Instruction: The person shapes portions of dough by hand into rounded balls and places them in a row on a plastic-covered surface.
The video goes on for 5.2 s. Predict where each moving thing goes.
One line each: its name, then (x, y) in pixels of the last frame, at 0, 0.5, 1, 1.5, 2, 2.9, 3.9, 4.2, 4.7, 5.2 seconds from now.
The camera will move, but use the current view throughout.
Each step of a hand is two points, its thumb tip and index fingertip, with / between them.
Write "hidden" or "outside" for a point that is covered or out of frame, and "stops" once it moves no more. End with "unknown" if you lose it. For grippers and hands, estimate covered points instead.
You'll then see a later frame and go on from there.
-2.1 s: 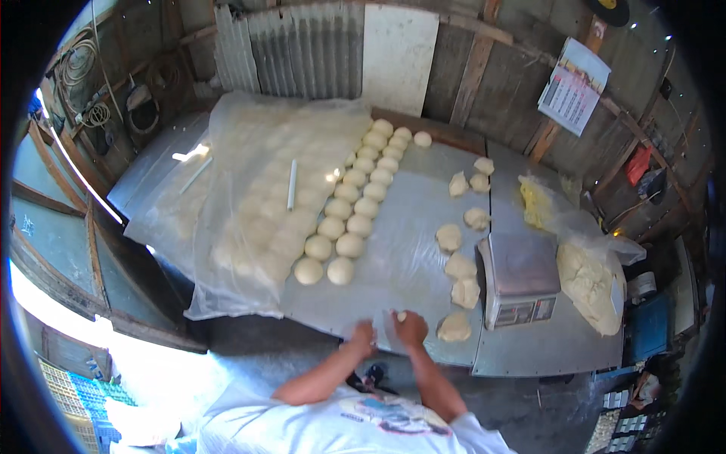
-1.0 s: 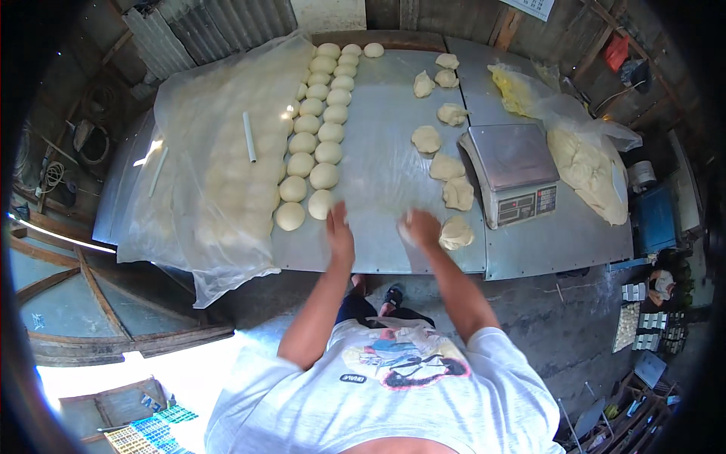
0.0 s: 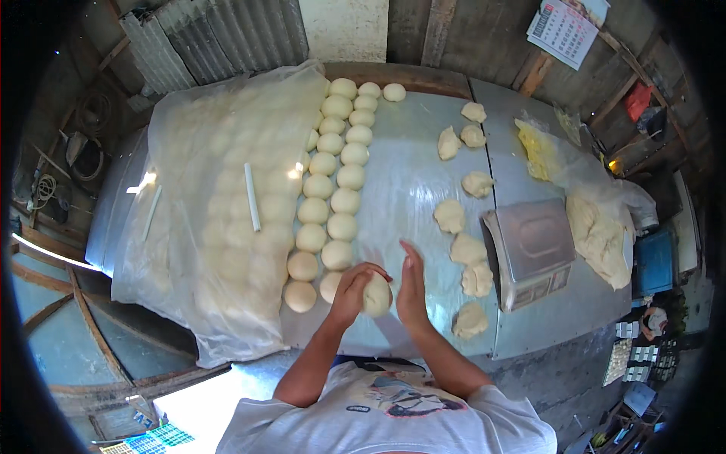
pale dough portion: (375, 295) (398, 67) (392, 107) stops
pale dough portion: (448, 143) (448, 143) (447, 143) (366, 239) (400, 307) (418, 286) (404, 338) (405, 323) (369, 274) (387, 85)
left hand: (377, 278)/(392, 271) (258, 209)/(262, 204) (263, 211)/(267, 209) (368, 231)/(369, 222) (393, 284)/(387, 273) (383, 271)/(390, 264) (385, 326)/(393, 309) (385, 278)/(374, 252) (372, 255)/(386, 260) (285, 199)/(298, 199)
right hand: (414, 257)/(391, 245) (388, 77)/(397, 58) (439, 146)/(451, 135) (363, 265)/(381, 227) (408, 292)/(403, 301) (416, 271)/(427, 279) (409, 291)/(385, 287) (422, 301)/(403, 290) (405, 247)/(383, 244) (381, 101)/(391, 80)

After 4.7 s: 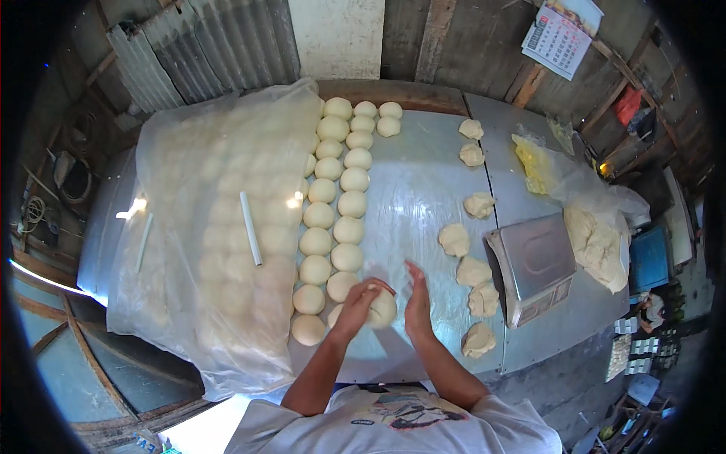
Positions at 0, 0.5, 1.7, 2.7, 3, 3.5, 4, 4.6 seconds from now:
pale dough portion: (380, 308) (389, 109) (383, 143) stops
pale dough portion: (471, 155) (471, 155) (389, 305) (386, 353) (443, 298) (417, 341) (405, 385) (391, 132)
left hand: (383, 289)/(395, 292) (286, 233)/(298, 231) (374, 287)/(380, 283) (372, 326)/(374, 321) (399, 312)/(403, 296) (409, 349)/(411, 331) (404, 358)/(425, 334) (259, 230)/(278, 229)
right hand: (416, 279)/(392, 275) (381, 125)/(391, 103) (383, 287)/(391, 286) (396, 337)/(401, 337) (441, 311)/(451, 303) (461, 316)/(429, 293) (420, 360)/(393, 326) (381, 143)/(393, 120)

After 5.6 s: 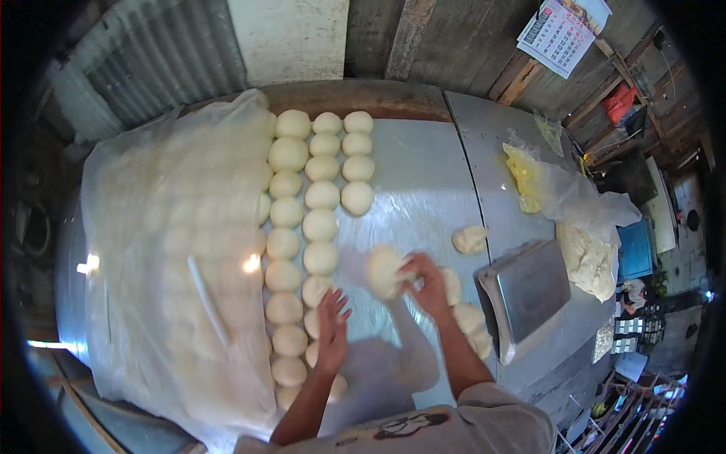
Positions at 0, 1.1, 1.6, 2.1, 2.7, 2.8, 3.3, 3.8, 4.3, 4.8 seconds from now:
pale dough portion: (387, 271) (435, 391) (426, 389) (415, 407) (411, 405) (413, 414) (391, 404) (379, 224) (366, 232) (366, 226)
left hand: (341, 311)/(334, 298) (365, 396)/(383, 374) (398, 400)/(396, 382) (391, 416)/(395, 411) (410, 430)/(409, 405) (418, 420)/(402, 393) (393, 399)/(402, 389) (287, 331)/(301, 324) (288, 303)/(298, 302) (265, 323)/(274, 324)
right hand: (402, 283)/(402, 269) (430, 394)/(437, 387) (424, 411)/(433, 398) (416, 437)/(417, 418) (437, 395)/(406, 384) (440, 424)/(417, 410) (431, 396)/(407, 365) (369, 247)/(381, 220) (363, 203)/(358, 188) (374, 226)/(384, 206)

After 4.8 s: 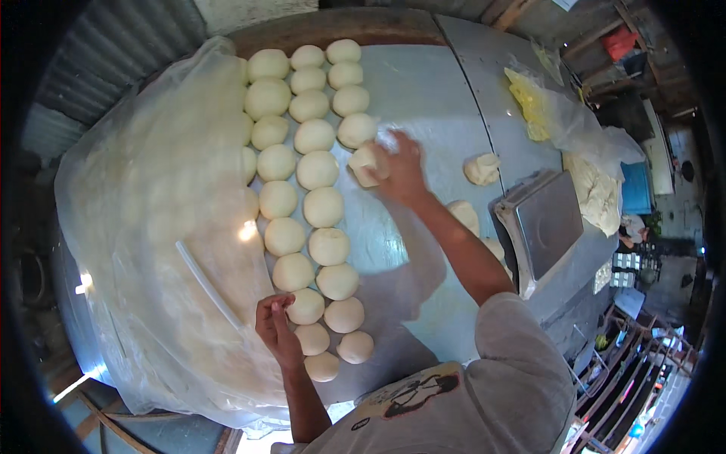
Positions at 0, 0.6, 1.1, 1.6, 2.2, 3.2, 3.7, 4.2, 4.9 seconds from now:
pale dough portion: (482, 169) (424, 251) (458, 279) (464, 312) (465, 312) (441, 377) (463, 444) (446, 320) (372, 209)
pale dough portion: (462, 218) (462, 218) (462, 218) (462, 218) (462, 218) (462, 218) (462, 218) (462, 218) (458, 235)
left hand: (275, 302)/(286, 300) (421, 297)/(393, 276) (399, 329)/(400, 306) (450, 336)/(447, 319) (442, 339)/(440, 326) (431, 394)/(430, 370) (462, 449)/(466, 389) (353, 419)/(358, 382) (383, 315)/(381, 305)
right hand: (377, 164)/(385, 140) (441, 262)/(435, 241) (462, 304)/(469, 292) (471, 348)/(472, 326) (465, 342)/(464, 317) (443, 348)/(408, 345) outside/(444, 431) (461, 334)/(464, 279) (445, 228)/(459, 220)

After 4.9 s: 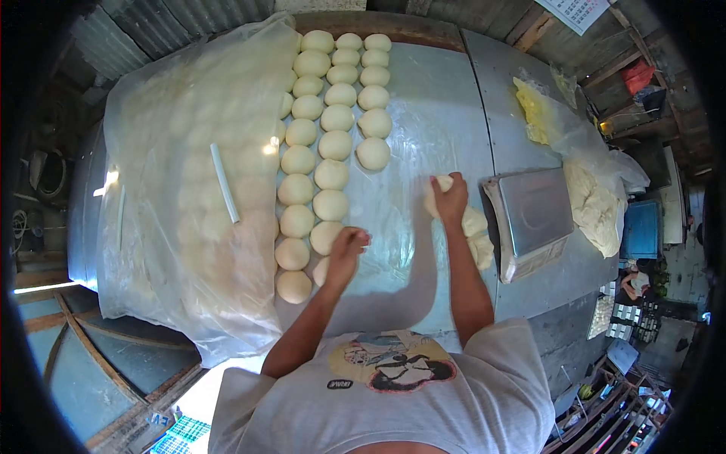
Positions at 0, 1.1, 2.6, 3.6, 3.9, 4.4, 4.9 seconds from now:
pale dough portion: (440, 193) (420, 280) (402, 379) (364, 182) stops
pale dough portion: (473, 221) (473, 221) (473, 221) (473, 221) (458, 216) (410, 269) (404, 280)
left hand: (358, 234)/(359, 229) (385, 273)/(388, 259) (395, 367)/(421, 310) (383, 216)/(385, 188) (404, 238)/(402, 223) (377, 269)/(384, 253) (379, 277)/(383, 259)
right hand: (428, 182)/(442, 179) (408, 275)/(421, 269) (414, 385)/(384, 347) (422, 238)/(433, 218) (457, 207)/(468, 208) (410, 249)/(410, 249) (403, 276)/(404, 273)

